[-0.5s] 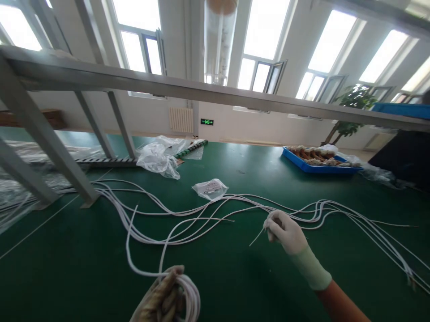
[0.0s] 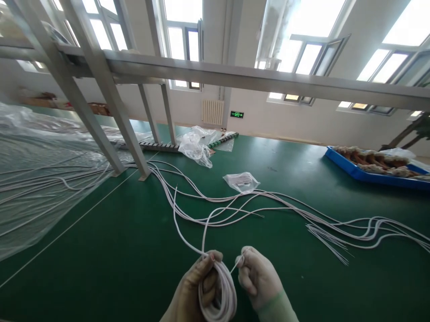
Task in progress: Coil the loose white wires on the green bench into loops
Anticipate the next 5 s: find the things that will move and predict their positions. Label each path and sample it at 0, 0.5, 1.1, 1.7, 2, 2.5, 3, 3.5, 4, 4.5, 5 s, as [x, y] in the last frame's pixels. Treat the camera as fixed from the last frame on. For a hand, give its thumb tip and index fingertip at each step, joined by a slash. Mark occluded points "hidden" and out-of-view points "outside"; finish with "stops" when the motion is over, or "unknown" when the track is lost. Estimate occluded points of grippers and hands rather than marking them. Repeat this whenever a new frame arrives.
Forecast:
coiled white wire: [218, 292] [221, 293] [219, 289] [222, 296] [219, 294] [213, 290] [207, 296] [212, 301] [212, 287] [214, 296] [214, 293]
white twist tie: [236, 265] [222, 281] [220, 276] [227, 270] [226, 267] [222, 264] [218, 271] [224, 282] [226, 272] [226, 274] [225, 269]
right hand: [244, 248]/[242, 261] [234, 256]/[233, 270] [218, 292]/[222, 277] [230, 264]/[234, 280] [231, 259]/[229, 274] [225, 255]/[224, 269] [222, 278]/[215, 268] [227, 283]/[229, 289] [227, 263]/[231, 274] [227, 268]/[230, 277] [233, 272]/[226, 267]

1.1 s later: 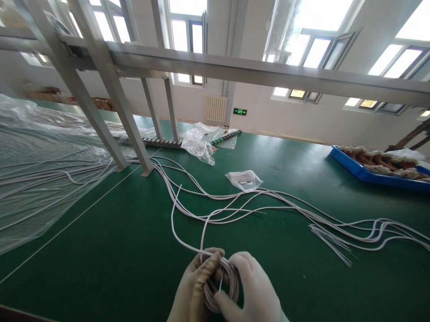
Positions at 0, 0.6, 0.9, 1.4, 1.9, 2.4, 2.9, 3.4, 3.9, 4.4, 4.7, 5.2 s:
coiled white wire: [221, 286] [225, 294] [222, 291] [216, 288] [210, 294] [215, 299] [215, 285] [218, 293] [217, 290] [218, 281] [216, 288] [218, 279]
white twist tie: [222, 274] [230, 268] [229, 265] [225, 262] [221, 269] [227, 280] [229, 270] [229, 272] [228, 266] [230, 268] [229, 265] [230, 263]
left hand: [217, 255]/[218, 255] [224, 259]/[229, 264] [228, 258]/[229, 260] [222, 262]/[223, 258] [212, 268]/[217, 263] [227, 279]/[227, 270] [228, 264]/[224, 267] [232, 270]/[227, 268] [228, 260]/[224, 263] [231, 266]/[230, 273] [226, 259]/[223, 262] [229, 260]/[228, 268]
right hand: [221, 289]/[225, 274] [233, 262]/[237, 278] [234, 257]/[232, 272] [228, 253]/[227, 266] [225, 276]/[218, 266] [231, 281]/[232, 287] [229, 261]/[234, 272] [230, 266]/[233, 275] [236, 270]/[229, 265] [231, 265]/[235, 277] [236, 267]/[229, 260] [228, 260]/[235, 273]

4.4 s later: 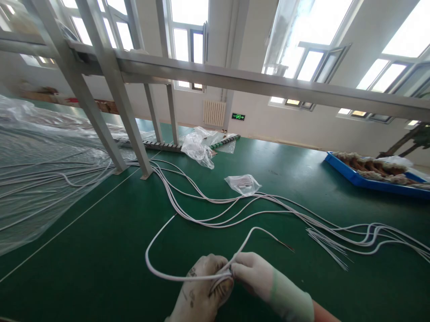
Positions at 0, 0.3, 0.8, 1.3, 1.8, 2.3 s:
coiled white wire: [219, 284] [217, 291] [219, 282] [219, 288] [215, 274] [223, 266]
white twist tie: [230, 271] [229, 268] [230, 266] [226, 265] [223, 255] hidden
left hand: [232, 269]/[231, 276] [227, 261]/[224, 265] [230, 263]/[229, 271] [224, 256]/[220, 247] [217, 250]/[210, 242] unknown
right hand: [231, 268]/[235, 280] [236, 270]/[229, 263] [228, 263]/[235, 277] [224, 267]/[218, 269] [221, 293]/[216, 274] [225, 277]/[219, 272]

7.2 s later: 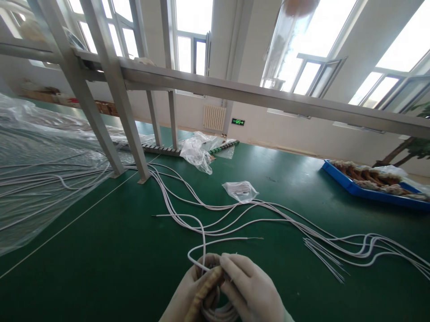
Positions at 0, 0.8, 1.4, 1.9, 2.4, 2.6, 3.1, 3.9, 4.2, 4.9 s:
white twist tie: [227, 279] [223, 271] [224, 272] [224, 276] [228, 296] [231, 284] [225, 276] [227, 279] [228, 280] [229, 285]
left hand: [221, 267]/[223, 268] [218, 273]/[216, 266] [213, 278]/[219, 270] unknown
right hand: [223, 283]/[215, 260] [223, 259]/[214, 253] [229, 263]/[224, 269] [221, 287]/[219, 282] [227, 293]/[227, 300] [230, 279]/[234, 290] [235, 278]/[226, 269] [233, 279]/[224, 272] [226, 276]/[233, 288] [225, 281]/[231, 289]

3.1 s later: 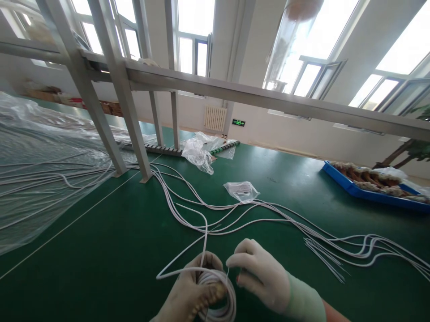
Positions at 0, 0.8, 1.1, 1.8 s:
white twist tie: [228, 274] [229, 276] [231, 278] [232, 282]
left hand: [228, 284]/[222, 270] [231, 288]/[222, 272] [232, 292]/[230, 278] [233, 298]/[228, 280]
right hand: [237, 275]/[228, 266] [235, 276]/[227, 270] [229, 273]/[236, 285] [228, 278]/[234, 286]

